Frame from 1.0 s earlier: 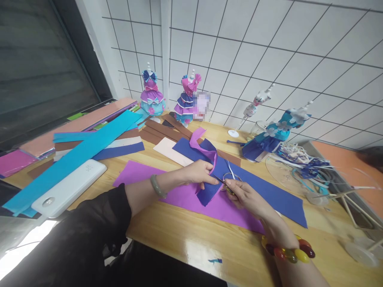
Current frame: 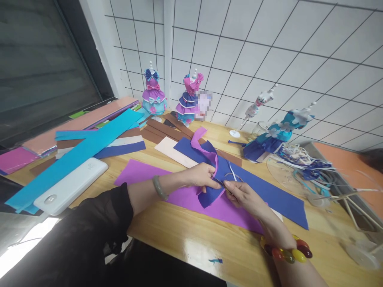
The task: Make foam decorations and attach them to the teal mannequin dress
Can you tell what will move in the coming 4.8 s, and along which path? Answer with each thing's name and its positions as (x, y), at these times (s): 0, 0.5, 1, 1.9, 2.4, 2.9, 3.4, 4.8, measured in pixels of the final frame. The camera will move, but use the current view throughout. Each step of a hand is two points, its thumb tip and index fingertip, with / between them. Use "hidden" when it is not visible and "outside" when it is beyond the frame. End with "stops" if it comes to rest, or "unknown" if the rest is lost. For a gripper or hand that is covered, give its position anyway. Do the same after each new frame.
yellow and black scissors: (223, 183) (223, 184) (234, 174) (239, 176) stops
small blue foam piece with purple edges: (209, 194) (209, 195) (214, 183) (216, 178) (217, 174) (218, 172) (217, 173) (214, 170)
left hand: (223, 189)/(222, 185) (223, 190)/(222, 183) (221, 171)/(220, 166) (218, 163)/(218, 162) (220, 170)/(220, 171) (222, 169)/(221, 170) (221, 170)/(221, 171) (218, 166)/(218, 166)
right hand: (225, 182)/(233, 197) (226, 182)/(234, 196) (234, 178)/(236, 182) (216, 186)/(216, 191) (217, 186)/(217, 189) (215, 186)/(213, 190) (214, 188)/(213, 194) (219, 187)/(223, 165)

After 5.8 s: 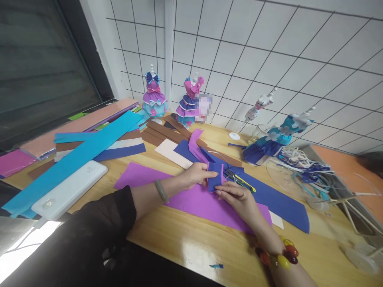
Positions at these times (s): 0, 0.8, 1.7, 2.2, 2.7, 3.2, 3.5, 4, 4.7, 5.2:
small blue foam piece with purple edges: (215, 176) (221, 171) (220, 172) (219, 172) (219, 172) (219, 173) (219, 173) (227, 168) stops
left hand: (220, 174)/(219, 175) (223, 183)/(222, 179) (225, 185)/(221, 183) (223, 187)/(220, 184) (222, 187)/(219, 183) (222, 187)/(219, 184) (222, 188)/(220, 184) (222, 173)/(217, 166) (226, 181)/(222, 181) (225, 180)/(221, 180)
right hand: (219, 192)/(214, 189) (226, 189)/(223, 185) (225, 187)/(223, 188) (224, 186)/(223, 187) (224, 186)/(223, 187) (224, 185)/(223, 187) (224, 186)/(223, 187) (229, 181)/(229, 183) stops

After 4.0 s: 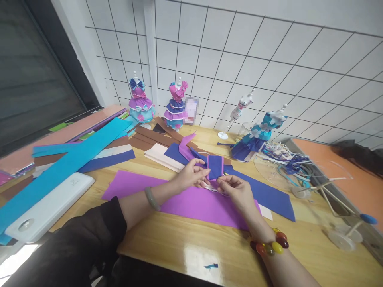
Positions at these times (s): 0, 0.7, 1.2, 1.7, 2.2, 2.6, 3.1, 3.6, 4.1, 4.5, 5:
left hand: (210, 173)/(207, 166) (214, 180)/(212, 180) (213, 179)/(210, 180) (213, 180)/(208, 181) (215, 181)/(210, 176) (213, 181)/(213, 179) (214, 182)/(213, 178) (213, 181)/(212, 175) (212, 181)/(212, 176) (210, 179)/(212, 178) (210, 180)/(212, 179)

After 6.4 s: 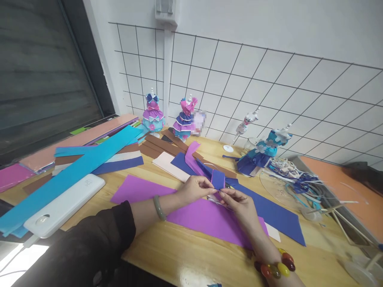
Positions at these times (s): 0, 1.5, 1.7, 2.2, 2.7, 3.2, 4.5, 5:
small blue foam piece with purple edges: (218, 180) (219, 181) (219, 181) (219, 181) (219, 181) (218, 181) (217, 189) (218, 185)

